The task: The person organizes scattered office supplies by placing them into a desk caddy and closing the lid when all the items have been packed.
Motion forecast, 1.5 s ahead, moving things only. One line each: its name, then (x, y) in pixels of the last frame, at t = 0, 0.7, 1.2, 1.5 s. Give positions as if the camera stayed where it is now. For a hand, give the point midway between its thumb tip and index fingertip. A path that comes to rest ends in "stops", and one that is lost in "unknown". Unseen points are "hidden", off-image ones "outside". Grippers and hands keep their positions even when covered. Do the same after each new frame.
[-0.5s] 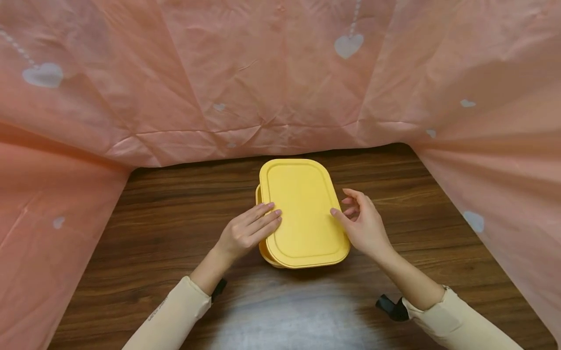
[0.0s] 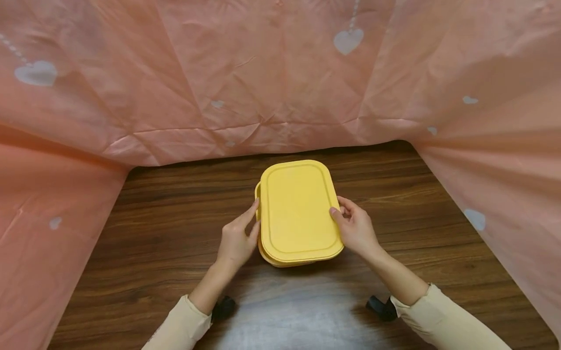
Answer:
yellow plastic lid: (301, 211) (293, 214) stops
left hand: (265, 211) (266, 219) (266, 222) (266, 224)
right hand: (338, 203) (329, 209) (326, 208) (324, 209)

